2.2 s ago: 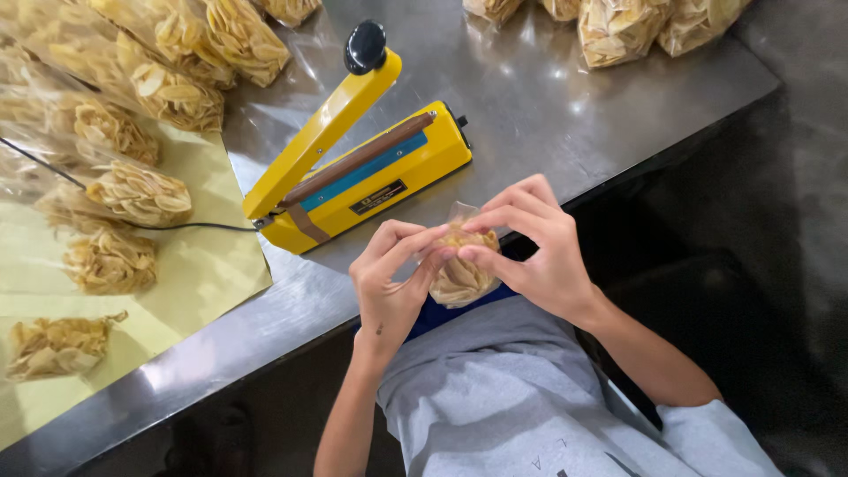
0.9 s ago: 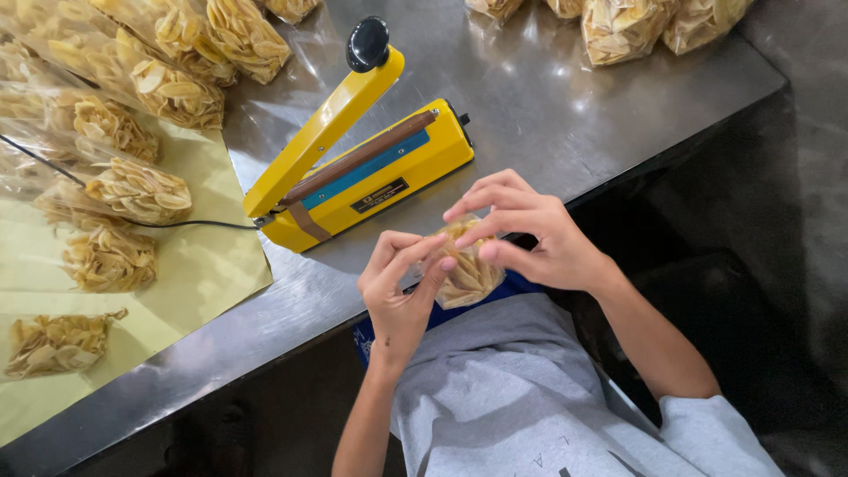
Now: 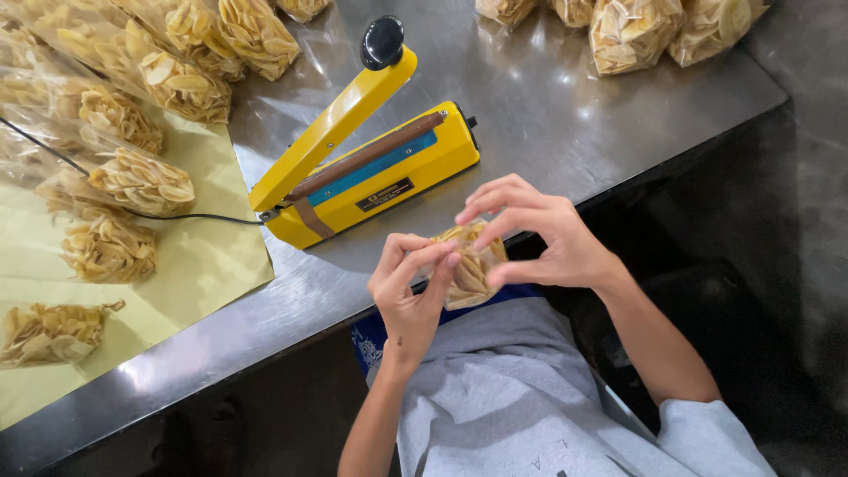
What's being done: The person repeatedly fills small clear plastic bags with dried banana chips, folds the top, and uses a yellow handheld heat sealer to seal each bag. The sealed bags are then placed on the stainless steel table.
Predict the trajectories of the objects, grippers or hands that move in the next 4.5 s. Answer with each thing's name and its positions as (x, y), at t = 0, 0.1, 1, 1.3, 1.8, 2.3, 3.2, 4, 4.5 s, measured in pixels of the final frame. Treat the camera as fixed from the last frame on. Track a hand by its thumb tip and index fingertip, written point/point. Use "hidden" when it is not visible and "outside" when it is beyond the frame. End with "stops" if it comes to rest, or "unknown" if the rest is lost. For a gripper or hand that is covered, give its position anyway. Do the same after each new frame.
yellow heat sealer: (367, 174) (367, 174) (367, 174) (367, 174) (367, 174) (367, 174) (367, 174) (317, 155) (343, 182)
clear bag of banana chips: (468, 266) (469, 267) (474, 267) (477, 268) (451, 272) (408, 219) (396, 180) (400, 205) (400, 198)
left hand: (458, 257)/(449, 243) (457, 259)/(450, 244) (470, 241)/(464, 235) (460, 254)/(460, 239) (434, 236)/(431, 220) (294, 90)/(298, 81) (374, 132)/(385, 137) (368, 139)/(374, 147) (367, 139)/(371, 145)
right hand: (485, 284)/(482, 249) (480, 259)/(484, 245) (484, 243)/(483, 205) (473, 253)/(478, 233) (440, 241)/(443, 236) (385, 182)/(393, 186) (369, 175)/(407, 117) (319, 73)/(341, 35) (384, 93)/(393, 91)

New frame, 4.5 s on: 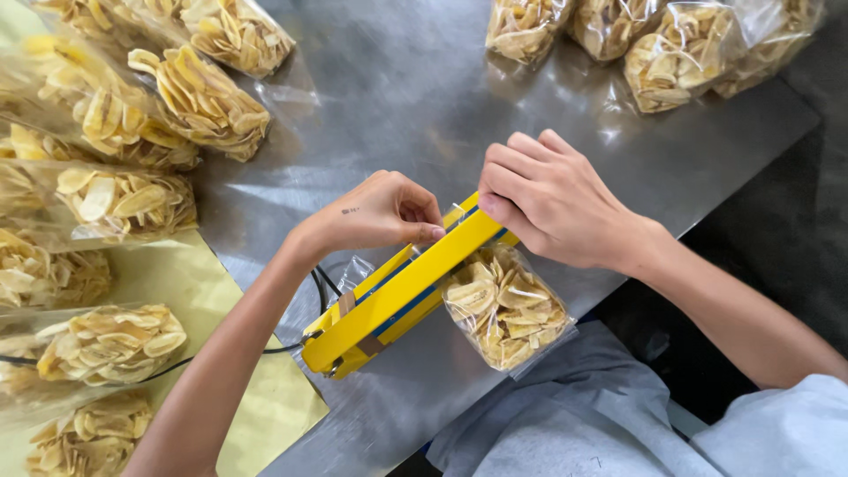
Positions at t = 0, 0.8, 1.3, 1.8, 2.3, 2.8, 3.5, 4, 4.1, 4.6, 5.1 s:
yellow heat sealer: (408, 285) (412, 285) (423, 283) (425, 286) (427, 287) (427, 287) (416, 300) (404, 296) stops
clear bag of banana chips: (504, 305) (506, 311) (512, 311) (514, 309) (515, 311) (511, 312) (506, 329) (496, 328) (495, 333) (439, 344) (435, 338)
left hand: (438, 235)/(437, 234) (435, 241)/(435, 241) (438, 241)/(436, 242) (440, 239)/(437, 242) (441, 240)/(439, 244) (440, 241)/(436, 244) (432, 248)/(438, 242) (434, 240)/(429, 243) (436, 244)/(432, 247) (442, 248)/(436, 251) (437, 252)/(427, 256)
right hand: (486, 202)/(498, 198) (516, 209)/(480, 235) (527, 197)/(485, 226) (529, 198)/(494, 226) (533, 199)/(500, 228) (531, 200)/(507, 230) (504, 216)/(483, 241) (538, 331)/(504, 269) (526, 345)/(498, 275) (461, 417)/(428, 319) (467, 416)/(439, 321)

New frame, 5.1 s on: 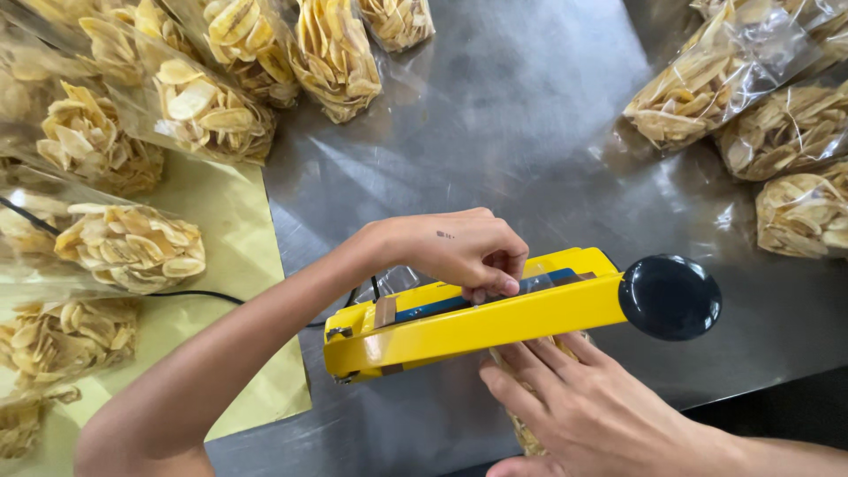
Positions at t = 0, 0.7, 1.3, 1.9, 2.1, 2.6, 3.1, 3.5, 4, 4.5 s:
clear bag of banana chips: (535, 384) (577, 383) (790, 323) (752, 157) (709, 138) stops
clear bag of banana chips: (334, 57) (334, 57) (334, 57) (334, 57) (334, 57) (341, 42) (452, 134) (469, 349) (479, 337) (490, 341)
left hand: (515, 292)/(498, 291) (538, 306)/(531, 297) (492, 217)/(503, 217) (408, 174)/(417, 170) (380, 162)/(391, 150) outside (419, 275)/(425, 270) outside (457, 454)/(408, 389) (459, 440)/(424, 423)
right hand: (492, 471)/(498, 361) (579, 325)/(609, 275) (775, 294)/(785, 301) (689, 206)/(761, 187) (710, 172)/(764, 152) (703, 223)/(739, 234) (656, 393)/(747, 318) (505, 459)/(539, 396) (531, 441)/(566, 390) outside/(549, 409)

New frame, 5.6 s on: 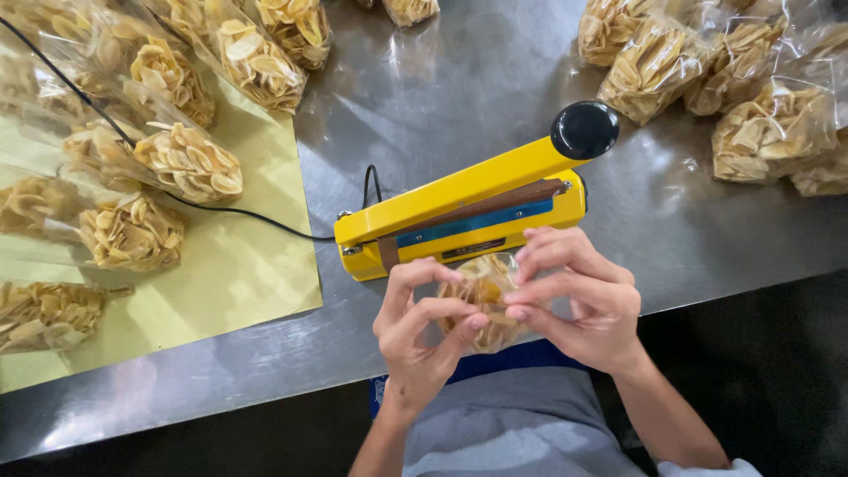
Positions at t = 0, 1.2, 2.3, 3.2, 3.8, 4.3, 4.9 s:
clear bag of banana chips: (482, 303) (503, 288) (500, 306) (493, 308) (515, 304) (504, 295) (505, 308)
left hand: (482, 308)/(465, 300) (506, 360)/(453, 285) (509, 351)/(476, 280) (526, 359)/(461, 280) (515, 359)/(474, 310) (515, 344)/(472, 288) (501, 315)/(489, 310)
right hand: (508, 312)/(516, 298) (539, 349)/(541, 261) (540, 279)/(529, 274) (506, 300)/(488, 277) (548, 369)/(572, 288) (528, 339)/(540, 280) (540, 302)/(537, 297)

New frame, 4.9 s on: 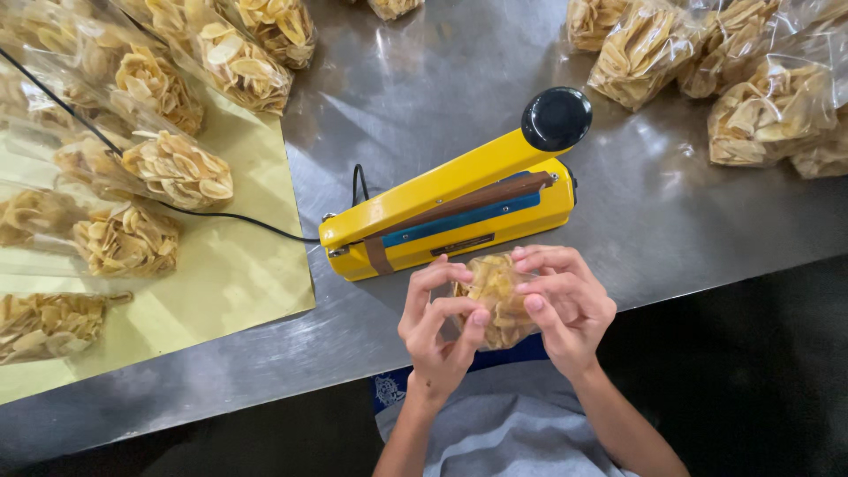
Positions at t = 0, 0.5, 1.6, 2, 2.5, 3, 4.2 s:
left hand: (487, 309)/(476, 305) (528, 337)/(468, 300) (491, 332)/(473, 314) (494, 366)/(447, 329) (467, 308)/(450, 295) (468, 304)/(469, 292) (476, 301)/(470, 297)
right hand: (525, 294)/(523, 289) (534, 320)/(533, 266) (510, 309)/(505, 284) (536, 326)/(555, 288) (513, 350)/(481, 340) (509, 347)/(483, 325) (510, 300)/(507, 285)

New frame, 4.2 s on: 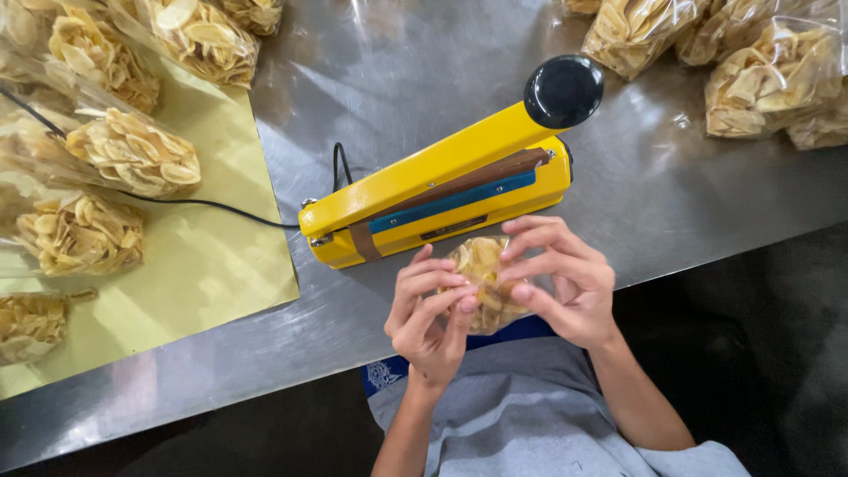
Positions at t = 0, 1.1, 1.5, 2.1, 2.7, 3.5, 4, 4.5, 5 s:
clear bag of banana chips: (485, 282) (488, 279) (487, 280) (485, 286) (488, 288) (490, 288) (485, 297) (488, 300) (527, 331)
left hand: (475, 293)/(468, 288) (483, 296)/(474, 292) (485, 298)/(474, 293) (471, 292)/(462, 291) (480, 301)/(454, 249) (488, 288)/(493, 273) (468, 326)/(487, 291) (475, 306)/(479, 290) (510, 300)/(512, 288)
right hand: (511, 291)/(508, 274) (513, 288)/(513, 269) (513, 293)/(525, 282) (508, 276)/(516, 270) (512, 275)/(544, 255) (494, 297)/(498, 271) (496, 309)/(506, 290) (499, 303)/(510, 289) (512, 322)/(512, 296)

